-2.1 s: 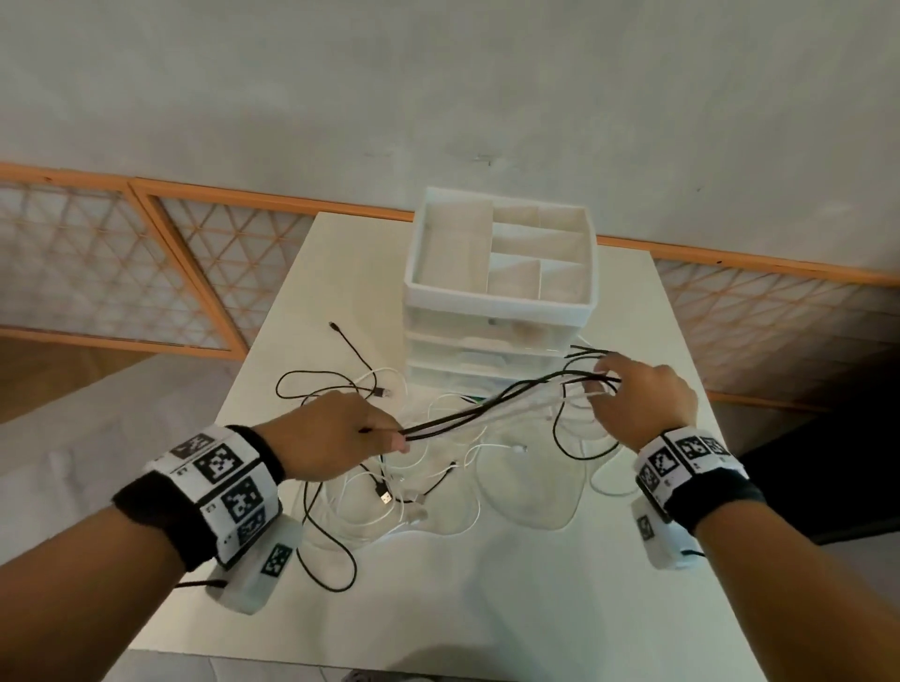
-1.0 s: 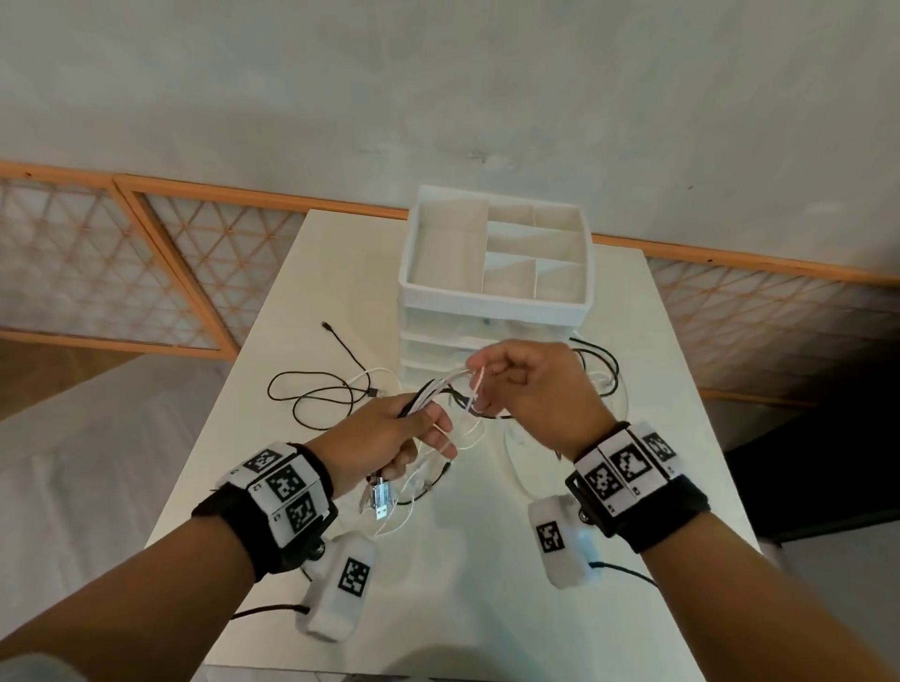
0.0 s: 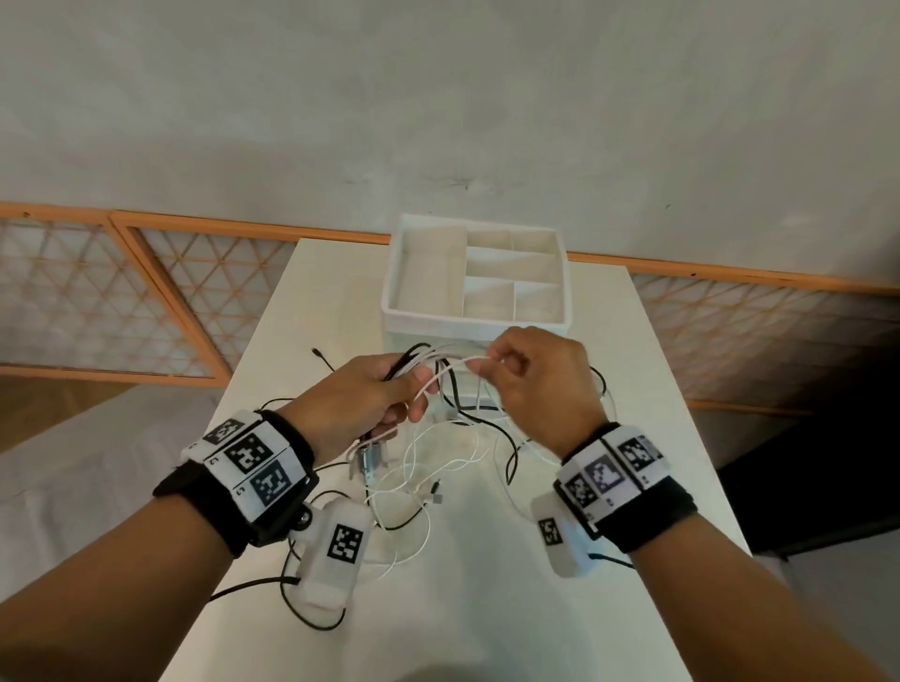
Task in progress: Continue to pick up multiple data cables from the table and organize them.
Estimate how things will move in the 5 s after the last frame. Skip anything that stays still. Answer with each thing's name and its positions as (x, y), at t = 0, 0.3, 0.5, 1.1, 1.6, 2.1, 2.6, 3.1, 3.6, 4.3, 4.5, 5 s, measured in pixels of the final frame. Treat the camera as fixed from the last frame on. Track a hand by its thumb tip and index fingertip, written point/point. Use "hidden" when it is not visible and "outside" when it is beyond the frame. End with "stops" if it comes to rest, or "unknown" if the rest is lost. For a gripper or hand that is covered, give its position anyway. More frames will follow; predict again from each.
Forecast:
bundle of black and white data cables: (447, 387) (446, 414) (433, 394) (446, 417) (456, 433) (441, 437) (442, 466) (427, 441) (412, 452) (422, 373) stops
left hand: (429, 365)/(435, 389) (421, 403)/(423, 428) (360, 359)/(377, 369) (417, 387)/(432, 393) (422, 408)/(435, 429) (382, 428)/(373, 440) (379, 481)/(378, 498) (348, 476)/(347, 486) (364, 464)/(343, 488) (396, 342)/(402, 360) (382, 339)/(389, 353) (394, 344)/(403, 357)
right hand: (469, 358)/(489, 369) (511, 333)/(530, 352) (521, 390)/(539, 413) (482, 407)/(492, 422) (563, 306)/(562, 316) (538, 408)/(534, 356) (514, 452)/(513, 449) (418, 529)/(403, 496) (397, 502)/(399, 505) (464, 371)/(452, 387) (479, 365)/(463, 383) (448, 400)/(442, 420)

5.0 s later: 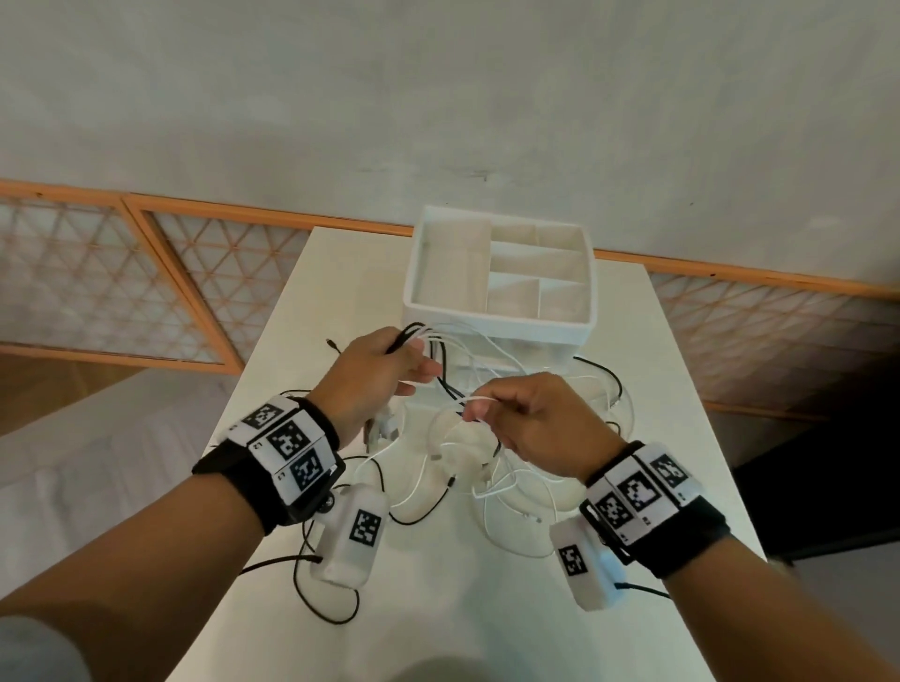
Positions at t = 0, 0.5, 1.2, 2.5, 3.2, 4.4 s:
bundle of black and white data cables: (453, 373) (467, 350) (486, 420) (483, 417) (477, 416) (490, 396)
left hand: (417, 339)/(426, 354) (425, 313)/(416, 303) (488, 403)/(487, 402) (414, 391)/(410, 382) (369, 338)/(370, 356) (442, 308)/(462, 338)
right hand: (473, 399)/(467, 420) (529, 443)/(525, 457) (560, 252)/(544, 243) (631, 216)/(605, 217) (661, 361)/(644, 364) (573, 383)/(562, 306)

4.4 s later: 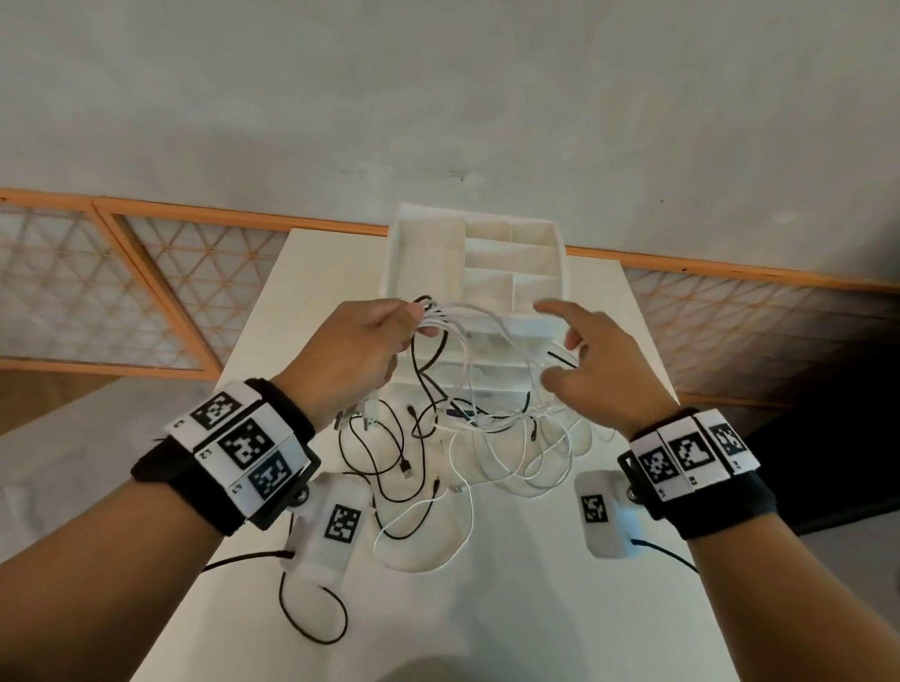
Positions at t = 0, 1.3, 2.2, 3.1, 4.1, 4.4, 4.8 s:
bundle of black and white data cables: (464, 387) (443, 400) (443, 410) (444, 410) (455, 410) (446, 397) (479, 399)
left hand: (415, 301)/(436, 331) (371, 360)/(363, 381) (401, 358)/(403, 373) (340, 362)/(334, 387) (335, 354)/(328, 379) (351, 307)/(367, 353) (471, 364)/(435, 405)
right hand: (545, 372)/(534, 299) (451, 474)/(454, 492) (498, 314)/(482, 310) (620, 310)/(617, 328) (634, 285)/(643, 281) (574, 418)/(575, 377) (437, 421)/(443, 422)

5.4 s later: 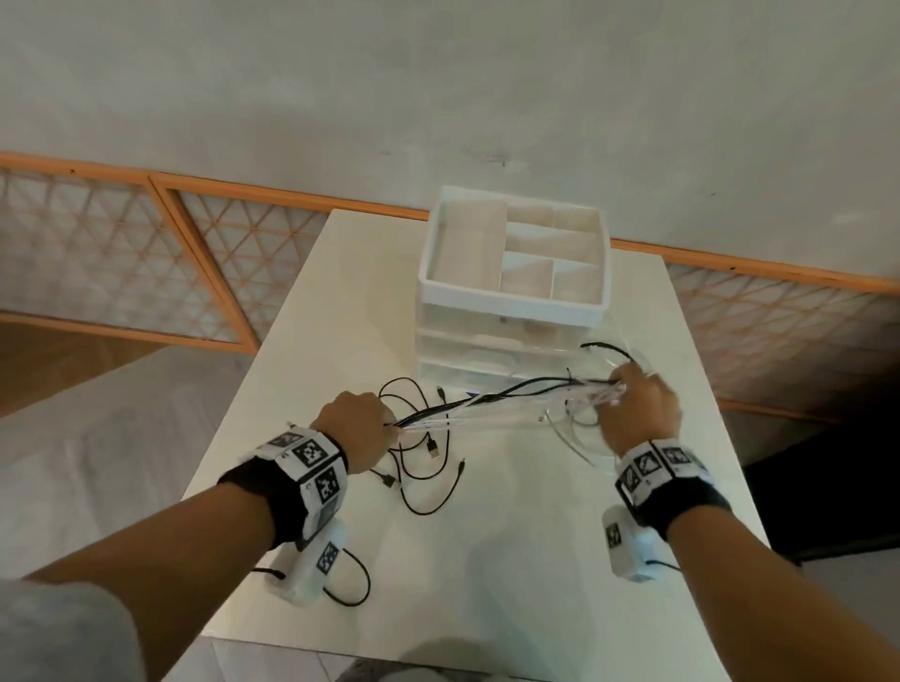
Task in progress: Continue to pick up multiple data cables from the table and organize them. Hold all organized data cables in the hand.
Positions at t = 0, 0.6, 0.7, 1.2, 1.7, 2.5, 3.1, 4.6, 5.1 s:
bundle of black and white data cables: (499, 398) (420, 454) (420, 459) (451, 439) (485, 390) (484, 396) (491, 402) (491, 419) (473, 412)
thin black data cable: (415, 422) (415, 422) (415, 422) (415, 422) (415, 422) (415, 422) (415, 422) (415, 422) (367, 409)
thin black data cable: (415, 509) (415, 509) (415, 509) (404, 544) (442, 409) (491, 388) (514, 368) hidden hidden
left hand: (399, 424)/(387, 446) (365, 474)/(374, 465) (367, 479)/(371, 473) (381, 466)/(370, 462) (430, 393)/(425, 391) (447, 357)/(412, 376) (398, 339)/(355, 363) (404, 385)/(390, 423) (394, 388)/(365, 406)
right hand: (610, 400)/(609, 385) (442, 449)/(435, 439) (442, 461)/(435, 452) (443, 468)/(442, 472) (442, 427)/(440, 435) (529, 401)/(531, 411) (632, 362)/(628, 383) (430, 472)/(429, 467) (395, 443)/(399, 445)

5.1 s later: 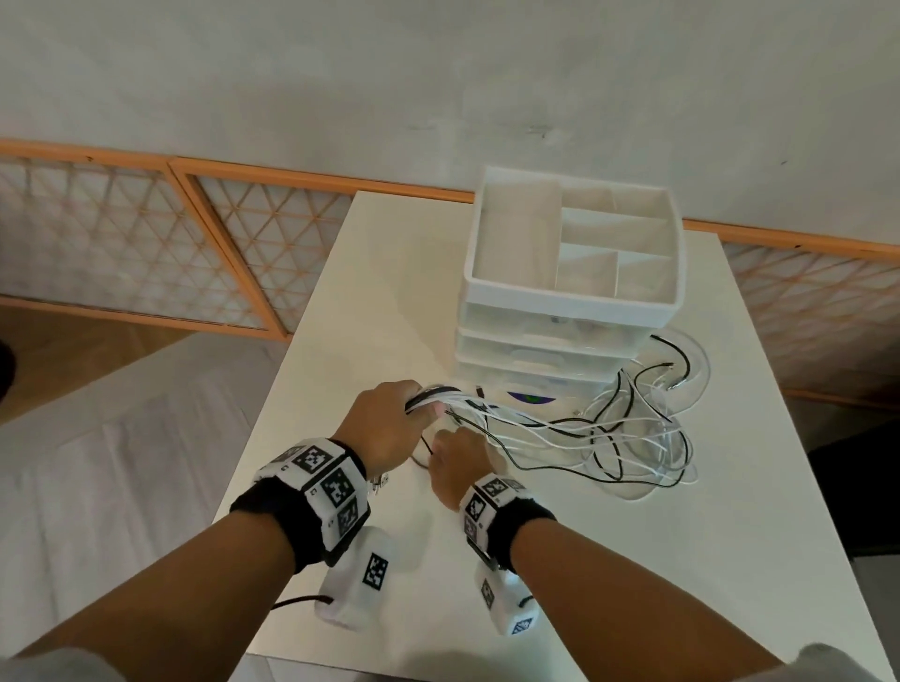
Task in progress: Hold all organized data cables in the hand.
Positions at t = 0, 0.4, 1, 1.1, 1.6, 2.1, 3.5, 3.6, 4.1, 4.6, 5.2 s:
bundle of black and white data cables: (527, 426) (508, 394) (575, 432) (567, 434) (568, 430) (556, 411) (516, 429) (517, 441) (539, 388) (540, 387) (549, 382)
thin black data cable: (426, 450) (508, 475) (625, 387) (643, 406) (569, 442) (568, 438) hidden hidden hidden hidden hidden
left hand: (439, 398)/(409, 420) (474, 378)/(456, 402) (474, 383)/(454, 412) (448, 397)/(431, 424) (452, 384)/(428, 411) (522, 363)/(510, 393) (465, 426)/(446, 457) (484, 435)/(467, 463) (487, 340)/(529, 383) (493, 308)/(538, 354) (519, 347)/(548, 366)
right hand: (435, 450)/(438, 451) (539, 385)/(534, 391) (744, 296)/(742, 323) (771, 296)/(765, 325) (678, 350)/(692, 346) (560, 360)/(570, 370) (556, 449)/(555, 414) (518, 477)/(515, 384) (543, 405)/(536, 386) (525, 404)/(516, 369) (533, 400)/(555, 376)

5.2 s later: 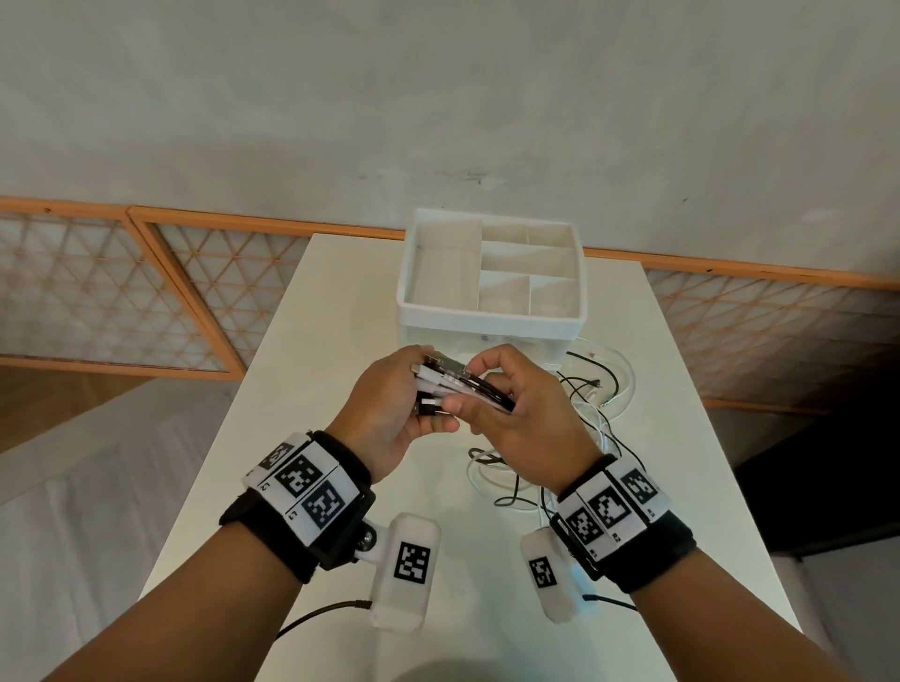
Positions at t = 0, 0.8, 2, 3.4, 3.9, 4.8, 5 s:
bundle of black and white data cables: (461, 385) (465, 383) (461, 402) (471, 363) (491, 393) (461, 338) (455, 340)
left hand: (436, 357)/(457, 370) (452, 328)/(466, 378) (446, 372)/(443, 389) (399, 211)/(373, 285) (365, 340)/(313, 385) (454, 277)/(455, 329) (397, 293)/(388, 356)
right hand: (448, 401)/(467, 380) (462, 380)/(469, 386) (433, 412)/(444, 390) (560, 437)/(574, 457) (610, 324)/(615, 346) (426, 360)/(459, 288) (503, 358)/(502, 344)

